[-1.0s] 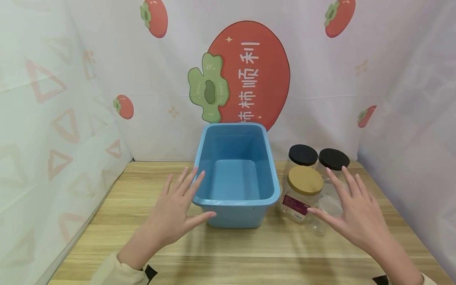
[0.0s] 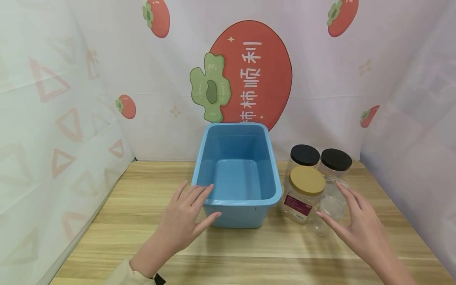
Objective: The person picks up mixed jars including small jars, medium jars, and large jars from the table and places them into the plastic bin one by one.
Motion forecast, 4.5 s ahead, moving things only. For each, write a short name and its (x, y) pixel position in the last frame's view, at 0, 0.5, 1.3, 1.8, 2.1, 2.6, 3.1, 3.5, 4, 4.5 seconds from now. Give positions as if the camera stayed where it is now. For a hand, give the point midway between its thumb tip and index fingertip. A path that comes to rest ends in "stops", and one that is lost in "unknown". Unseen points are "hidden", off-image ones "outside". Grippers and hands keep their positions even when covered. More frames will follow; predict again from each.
right hand: (330, 200) (331, 205) (331, 207) (329, 207) (329, 208) (331, 208) (333, 207) (335, 208) (335, 208) (338, 206)

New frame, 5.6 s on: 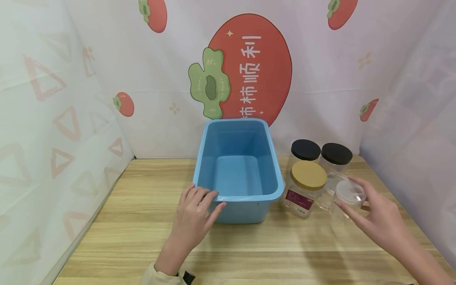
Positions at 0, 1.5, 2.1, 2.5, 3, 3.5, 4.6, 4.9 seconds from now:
small slim clear jar with clear lid: (345, 205) (341, 183) (337, 177) (335, 174) (331, 171) (322, 166) (312, 156) (308, 153)
right hand: (346, 192) (340, 171) (336, 166) (335, 164) (328, 160) (319, 154) (307, 144) (303, 141)

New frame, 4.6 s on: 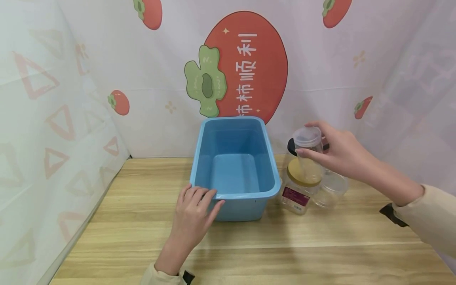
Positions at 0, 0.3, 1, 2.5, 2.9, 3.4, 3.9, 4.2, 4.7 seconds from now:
small slim clear jar with clear lid: (309, 153) (304, 150) (294, 142) (267, 143) (261, 145) (253, 151) (247, 155) (246, 158) (241, 182)
right hand: (303, 141) (299, 138) (287, 128) (258, 130) (249, 132) (243, 139) (236, 146) (234, 149) (232, 152)

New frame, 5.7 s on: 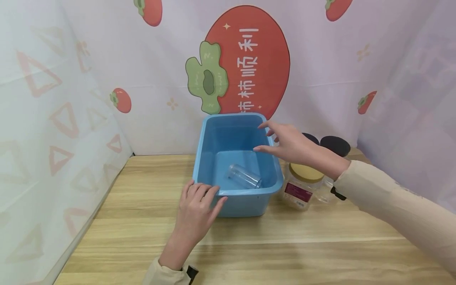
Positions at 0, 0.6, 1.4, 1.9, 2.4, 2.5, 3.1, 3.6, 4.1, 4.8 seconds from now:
right hand: (258, 140) (271, 140) (283, 144) (293, 147) (302, 151) (303, 151) (314, 155) (321, 157) (328, 160) (337, 165)

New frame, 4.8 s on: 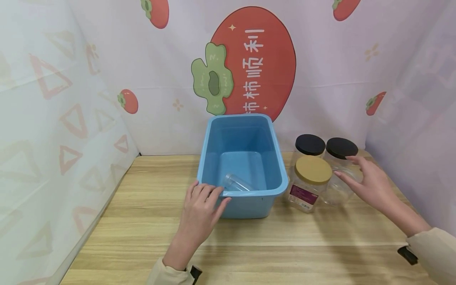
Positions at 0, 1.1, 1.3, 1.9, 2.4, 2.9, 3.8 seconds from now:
right hand: (343, 167) (341, 177) (341, 177) (343, 179) stops

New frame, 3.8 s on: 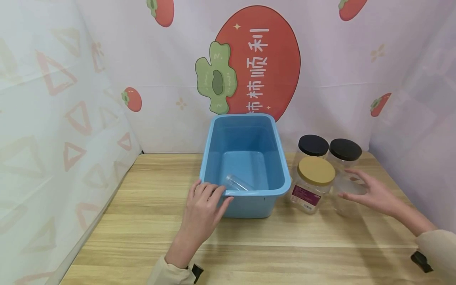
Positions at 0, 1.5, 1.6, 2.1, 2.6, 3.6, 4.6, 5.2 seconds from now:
medium wide clear jar with clear lid: (348, 194) (359, 188) (360, 187) (365, 180) (367, 174) (364, 157) (340, 143) (328, 137)
right hand: (344, 183) (349, 177) (349, 177) (353, 169) (355, 163) (349, 143) (326, 132) (313, 127)

